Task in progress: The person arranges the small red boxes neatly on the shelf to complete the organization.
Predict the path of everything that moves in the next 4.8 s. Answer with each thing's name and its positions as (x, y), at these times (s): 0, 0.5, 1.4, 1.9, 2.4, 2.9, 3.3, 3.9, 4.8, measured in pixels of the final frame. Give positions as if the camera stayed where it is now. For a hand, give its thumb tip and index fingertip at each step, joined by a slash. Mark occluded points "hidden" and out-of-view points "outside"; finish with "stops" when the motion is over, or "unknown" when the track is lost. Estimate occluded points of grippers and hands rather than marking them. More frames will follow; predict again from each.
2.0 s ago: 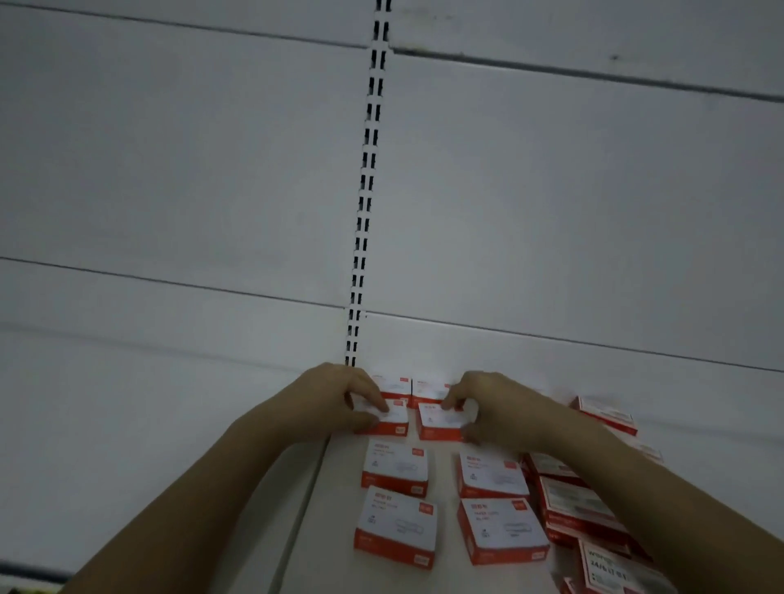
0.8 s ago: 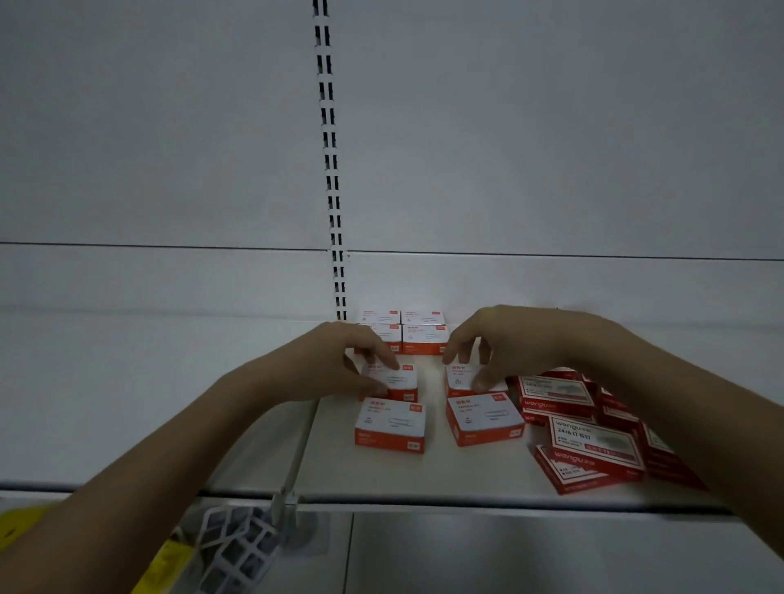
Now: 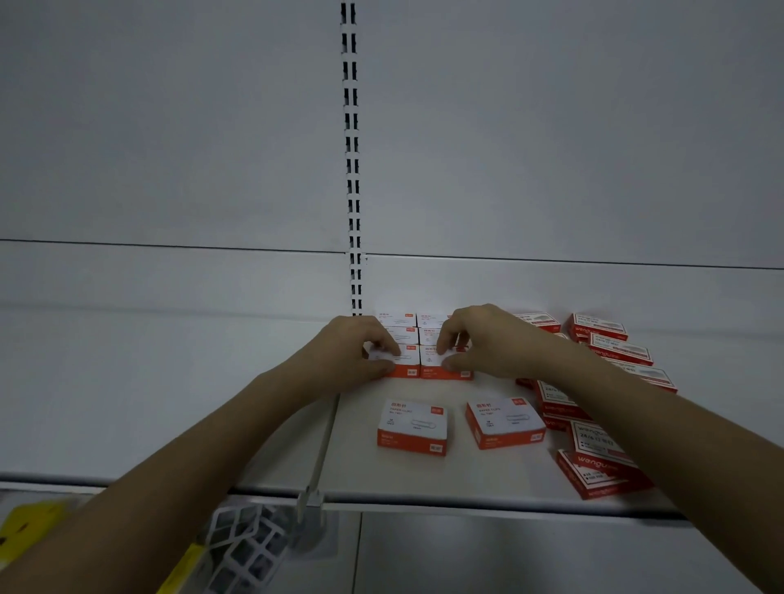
small white and orange-red box: (430, 337) (430, 337) (430, 337) (435, 335) (435, 333) (437, 334) (449, 334) hidden hidden
small white and orange-red box: (413, 426) (416, 428) (399, 383) (392, 382) (394, 382) stops
small white and orange-red box: (505, 421) (497, 422) (453, 385) (450, 386) (453, 387) (454, 388) (446, 389) stops
stack of two red staple boxes: (537, 322) (537, 322) (537, 322) (537, 322) (537, 322) (537, 322) (537, 322) (544, 321) (553, 323)
left hand: (394, 364)/(401, 349) (429, 440)/(438, 407) (418, 382)/(417, 338) (388, 298)/(421, 323) (385, 288)/(416, 315) (386, 294)/(406, 316) (461, 285)/(461, 272) (526, 324)/(517, 312) (519, 333)/(517, 325)
right hand: (441, 362)/(434, 350) (501, 449)/(462, 402) (439, 383)/(439, 343) (445, 319)/(440, 340) (443, 304)/(434, 332) (445, 302)/(449, 321) (582, 258)/(572, 267) (599, 326)/(613, 338) (614, 341)/(604, 332)

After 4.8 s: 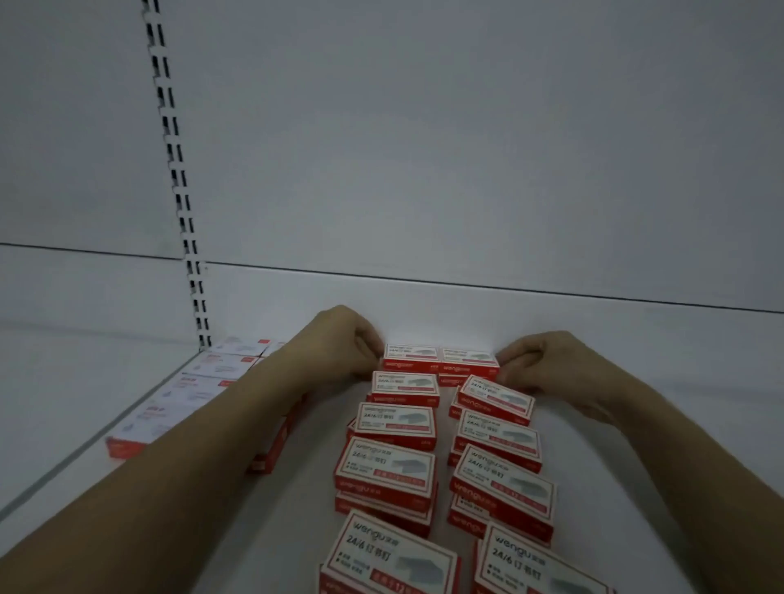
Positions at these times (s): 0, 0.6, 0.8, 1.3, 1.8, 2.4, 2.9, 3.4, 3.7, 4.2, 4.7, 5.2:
stack of two red staple boxes: (495, 400) (495, 400) (495, 400) (489, 396) (482, 394) (474, 383) stops
stack of two red staple boxes: (394, 425) (394, 425) (394, 425) (394, 425) (394, 425) (394, 425) (394, 425) (394, 425) (398, 423) (415, 406) stops
stack of two red staple boxes: (499, 440) (499, 440) (499, 440) (499, 440) (499, 440) (499, 440) (499, 440) (499, 440) (498, 437) (490, 410) (486, 411) (483, 413)
left hand: (385, 369)/(386, 360) (394, 373)/(388, 352) (376, 348)/(378, 333) (409, 383)/(400, 363) (412, 397)/(413, 369) (417, 398)/(394, 351) (409, 389)/(394, 353) (366, 399)/(370, 377) (366, 441)/(385, 409) (414, 425)/(405, 390) (413, 420)/(399, 391) (419, 414)/(393, 389)
right hand: (502, 387)/(493, 374) (467, 379)/(492, 373) (485, 366)/(501, 367) (498, 401)/(491, 379) (488, 415)/(493, 385) (472, 405)/(493, 376) (474, 397)/(496, 379) (542, 418)/(510, 371) (533, 475)/(476, 424) (484, 423)/(474, 389) (487, 421)/(493, 398) (487, 423)/(492, 400)

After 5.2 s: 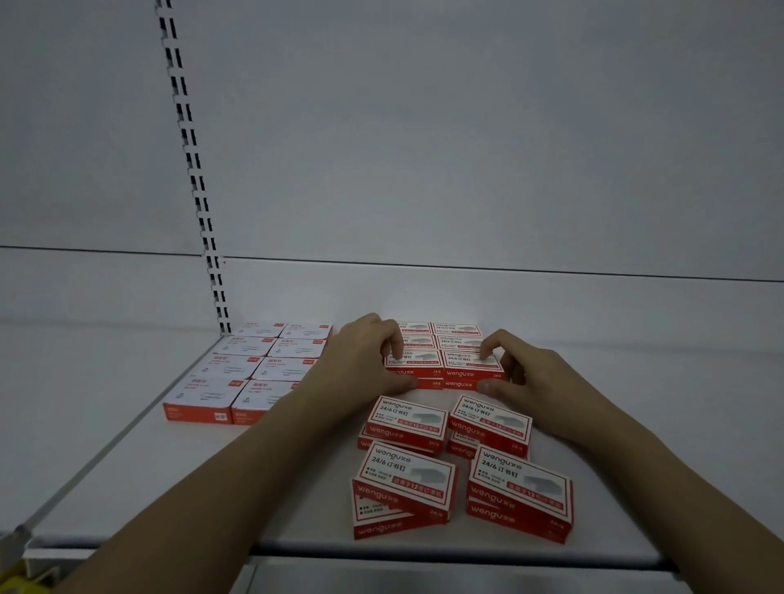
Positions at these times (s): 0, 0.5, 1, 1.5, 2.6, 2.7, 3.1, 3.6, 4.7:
stack of two red staple boxes: (405, 424) (405, 424) (409, 421) (411, 409) (419, 391) (421, 394) (422, 392) (422, 392) (420, 379)
stack of two red staple boxes: (490, 426) (490, 426) (490, 424) (487, 414) (486, 395) (487, 397) (484, 391) (484, 391) (484, 381)
stack of two red staple boxes: (403, 489) (403, 489) (403, 489) (403, 489) (403, 489) (403, 489) (406, 477) (419, 414) (416, 407)
stack of two red staple boxes: (519, 492) (519, 492) (519, 492) (519, 492) (519, 492) (519, 492) (503, 474) (494, 412) (485, 410)
left hand: (419, 376)/(397, 356) (411, 334)/(395, 331) (390, 441)/(393, 404) (413, 422)/(394, 371) (422, 401)/(399, 366) (422, 380)/(396, 356) (407, 532)/(395, 470) (424, 443)/(412, 397) (385, 320)/(422, 347)
right hand: (476, 380)/(479, 361) (517, 328)/(524, 330) (460, 445)/(455, 408) (495, 424)/(502, 386) (493, 397)/(499, 374) (497, 389)/(506, 363) (498, 538)/(493, 458) (497, 441)/(495, 405) (500, 339)/(466, 355)

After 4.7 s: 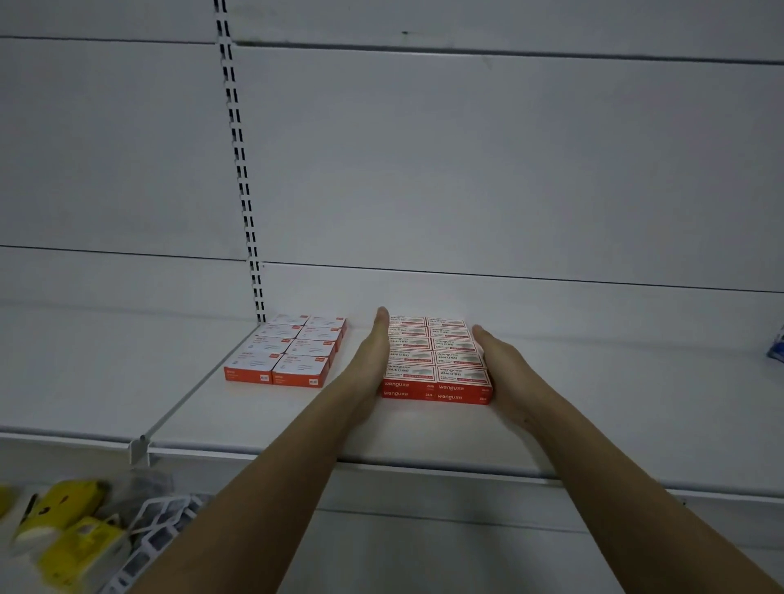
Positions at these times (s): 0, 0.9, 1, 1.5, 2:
left hand: (386, 311)/(413, 332) (384, 299)/(405, 327) (390, 299)/(408, 326) (403, 295)/(412, 316) (407, 303)/(421, 321)
right hand: (472, 327)/(447, 340) (464, 312)/(443, 337) (461, 310)/(441, 336) (455, 311)/(439, 334) (450, 312)/(437, 336)

